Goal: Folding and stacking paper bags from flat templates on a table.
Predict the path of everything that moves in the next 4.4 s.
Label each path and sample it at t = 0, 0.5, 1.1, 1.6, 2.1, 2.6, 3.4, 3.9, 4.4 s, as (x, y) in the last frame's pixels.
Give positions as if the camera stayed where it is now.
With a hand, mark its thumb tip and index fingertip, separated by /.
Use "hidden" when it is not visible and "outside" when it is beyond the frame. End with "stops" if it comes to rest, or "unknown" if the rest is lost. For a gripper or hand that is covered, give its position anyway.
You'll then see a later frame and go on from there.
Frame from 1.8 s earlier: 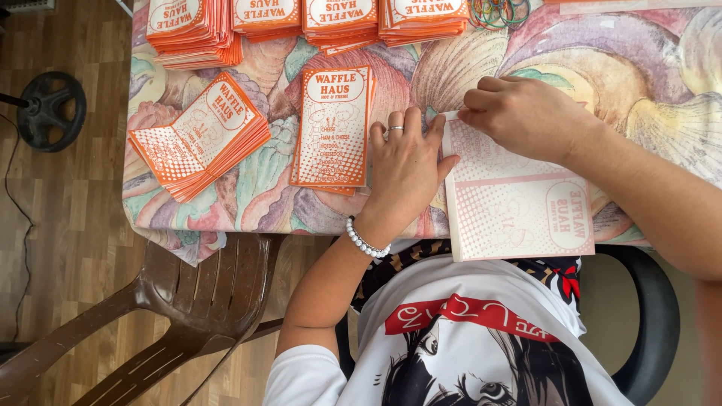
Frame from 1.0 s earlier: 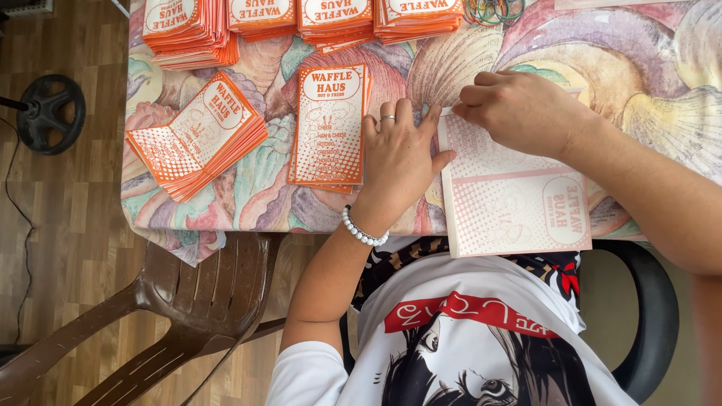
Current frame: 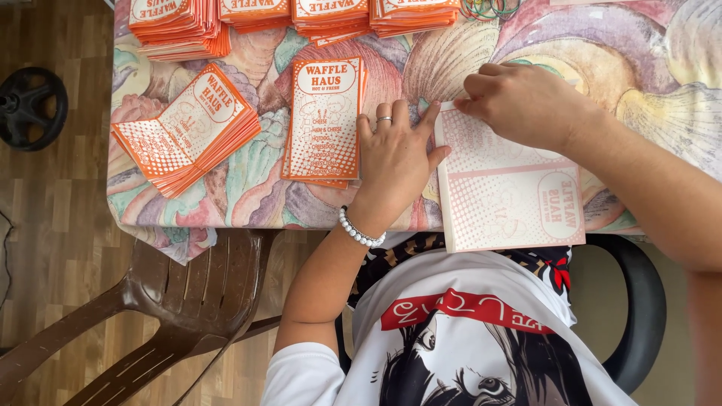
left hand: (448, 147)/(436, 103) (458, 128)/(455, 101) (481, 140)/(476, 100) (483, 151)/(475, 100) (492, 160)/(473, 104) (498, 148)/(480, 106) (513, 151)/(502, 95) (513, 152)/(502, 97) (517, 126)/(500, 115)
right hand: (475, 107)/(469, 107) (500, 97)/(512, 111) (544, 87)/(522, 92) (552, 99)/(546, 99) (565, 98)/(558, 111) (560, 95)/(515, 97) (570, 99)/(562, 109) (567, 116)/(547, 101) (600, 99)/(573, 97)

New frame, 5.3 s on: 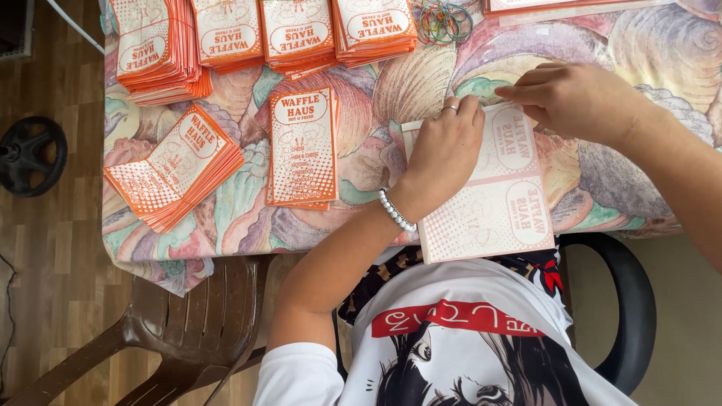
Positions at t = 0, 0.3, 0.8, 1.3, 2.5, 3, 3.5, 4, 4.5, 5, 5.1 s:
orange and white Waffle Haus paper bag template: (478, 182) (476, 182) (475, 183) (476, 181) (472, 48) (521, 21) (515, 50) (505, 114) (479, 63) (467, 95) (458, 97)
left hand: (466, 126)/(472, 125) (470, 129)/(483, 106) (469, 134)/(483, 106) (481, 118)/(468, 131) outside (429, 44)/(439, 22) (423, 48)/(428, 32) (430, 63)/(451, 67) (430, 69)/(421, 42) (430, 86)/(407, 35) (425, 89)/(397, 45)
right hand: (524, 102)/(500, 96) (522, 103)/(507, 102) (529, 105)/(529, 118) (554, 98)/(554, 114) (486, 42)/(495, 8) (535, 12)/outside (536, 27)/outside (527, 100)/(493, 20) (499, 82)/(493, 23) (485, 71)/(495, 46) (480, 78)/(494, 68)

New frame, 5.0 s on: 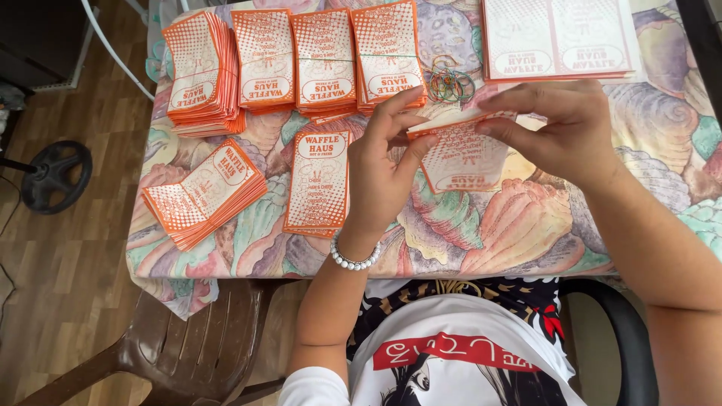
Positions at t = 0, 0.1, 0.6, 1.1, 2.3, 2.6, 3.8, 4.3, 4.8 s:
orange and white Waffle Haus paper bag template: (463, 144) (455, 146) (448, 169) (449, 179) (444, 154) (472, 162) (462, 163) stops
left hand: (432, 136)/(416, 96) (429, 138)/(408, 103) (418, 143)/(409, 130) (417, 147)/(411, 136) (406, 186)/(396, 191) (415, 192)/(407, 197) (423, 198)/(421, 156) (428, 196)/(422, 153) (431, 195)/(425, 148)
right hand: (478, 127)/(485, 109) (474, 132)/(485, 125) (479, 139)/(485, 118) (491, 137)/(492, 120) (423, 193)/(423, 184) (438, 190)/(438, 191) (456, 195)/(444, 198) (497, 189)/(470, 191) (466, 176)/(447, 170)

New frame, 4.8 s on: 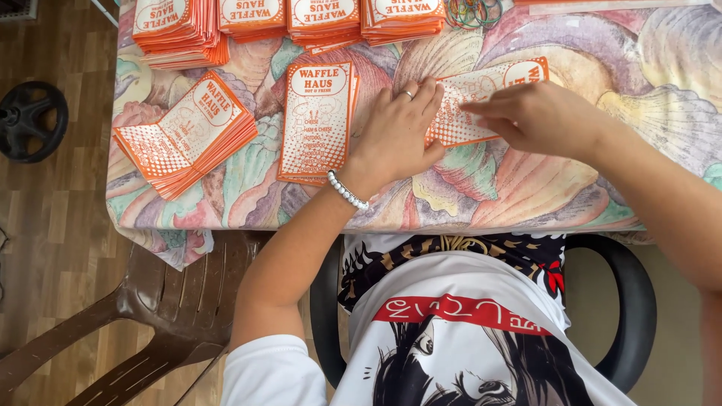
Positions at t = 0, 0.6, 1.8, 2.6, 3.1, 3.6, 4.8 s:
orange and white Waffle Haus paper bag template: (483, 104) (483, 105) (478, 108) (476, 111) (484, 105) (488, 70) (398, 93)
left hand: (442, 142)/(439, 86) (441, 143)/(436, 86) (433, 143)/(446, 99) (434, 144)/(448, 100) (446, 99)/(443, 104) (437, 71)/(434, 64) (363, 85)/(371, 85)
right hand: (484, 119)/(463, 112) (493, 86)/(494, 66) (490, 118)/(473, 75) (464, 98)/(453, 74) (518, 58)/(546, 51) outside outside

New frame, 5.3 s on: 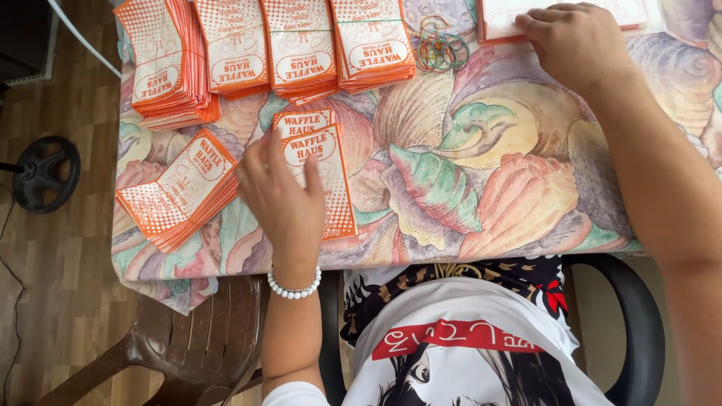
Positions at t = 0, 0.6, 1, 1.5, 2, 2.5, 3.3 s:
orange and white Waffle Haus paper bag template: (555, 14) outside outside outside outside outside (496, 86)
left hand: (313, 157)/(282, 133) (511, 39)/(506, 36) (513, 26)/(514, 44) (517, 29)/(506, 6) (504, 29)/(502, 44) (512, 23)/(508, 23) (399, 59)/(423, 58)
right hand: (540, 31)/(519, 20) (553, 6)/outside (548, 17)/(538, 11) (543, 14)/(551, 17) (534, 26)/(543, 7) (534, 28)/(546, 26) (477, 150)/(466, 158)

